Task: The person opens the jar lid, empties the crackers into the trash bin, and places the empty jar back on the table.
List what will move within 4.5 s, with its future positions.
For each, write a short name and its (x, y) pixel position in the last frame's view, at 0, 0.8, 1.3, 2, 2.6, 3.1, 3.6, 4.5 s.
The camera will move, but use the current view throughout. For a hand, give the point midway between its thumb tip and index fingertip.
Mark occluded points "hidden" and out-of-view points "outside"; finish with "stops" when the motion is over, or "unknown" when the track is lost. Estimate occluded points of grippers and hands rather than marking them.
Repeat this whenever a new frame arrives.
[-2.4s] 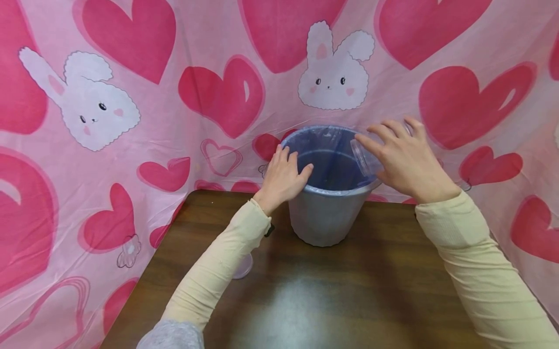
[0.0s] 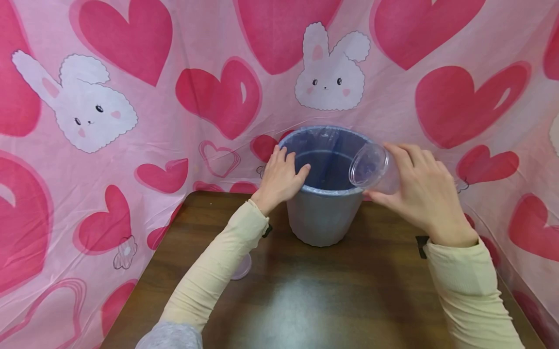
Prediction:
clear plastic jar: (376, 170) (385, 181) (391, 193) (382, 202) (372, 207) (362, 212) (355, 218) (347, 229)
right hand: (380, 172) (389, 181) (395, 190) (385, 203) (377, 210) (367, 216) (359, 222) (352, 233)

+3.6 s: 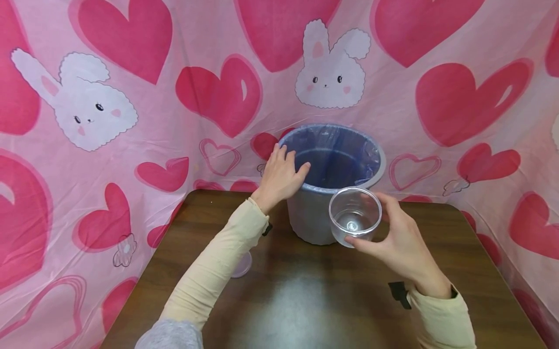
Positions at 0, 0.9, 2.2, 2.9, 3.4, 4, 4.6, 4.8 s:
clear plastic jar: (355, 216) (347, 227) (339, 241) (334, 247) (332, 253) (331, 256) (328, 259) (328, 260)
right hand: (359, 220) (352, 231) (344, 244) (340, 250) (336, 255) (335, 258) (332, 262) (332, 263)

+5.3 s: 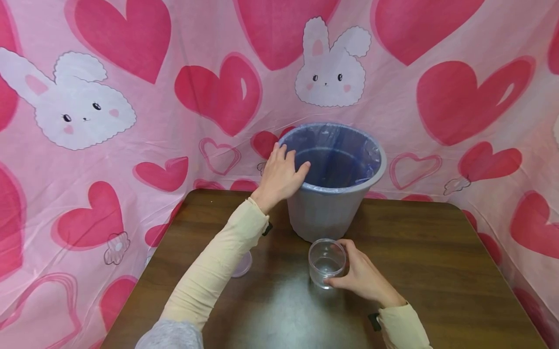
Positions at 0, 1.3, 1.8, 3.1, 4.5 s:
right hand: (330, 266) (327, 272) (327, 274) (326, 276) unknown

